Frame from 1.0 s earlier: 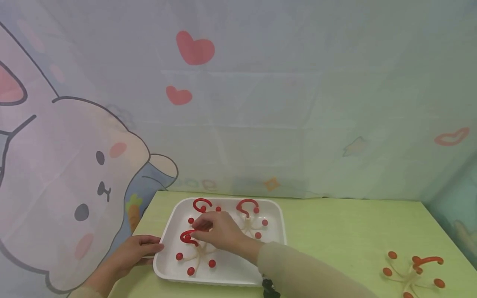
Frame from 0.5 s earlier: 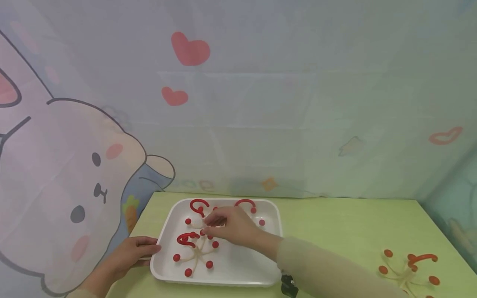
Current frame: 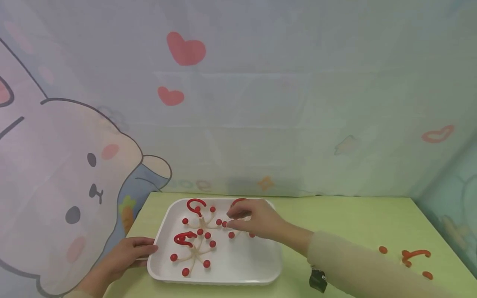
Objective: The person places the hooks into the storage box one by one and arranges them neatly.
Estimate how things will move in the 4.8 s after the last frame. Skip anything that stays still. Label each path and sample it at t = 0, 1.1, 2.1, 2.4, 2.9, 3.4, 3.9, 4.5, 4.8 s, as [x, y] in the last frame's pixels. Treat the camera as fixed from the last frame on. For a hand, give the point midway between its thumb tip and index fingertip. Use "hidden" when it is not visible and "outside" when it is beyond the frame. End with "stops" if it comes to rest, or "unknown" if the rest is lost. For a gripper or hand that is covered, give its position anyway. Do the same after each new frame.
right hand: [227, 218] [270, 205] [331, 207] [352, 209] [376, 219] [390, 230] [398, 240] [404, 244] [405, 244]

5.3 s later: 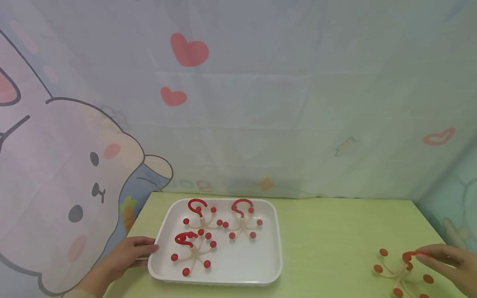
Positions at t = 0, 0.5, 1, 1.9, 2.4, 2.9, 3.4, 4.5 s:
cream multi-arm hanger with red hook and tips: [402, 272] [393, 263] [372, 248] [341, 232] [318, 230] [299, 228] [277, 229] [243, 248]
right hand: [404, 244] [394, 236] [375, 224] [343, 208] [318, 206] [297, 204] [274, 205] [238, 223]

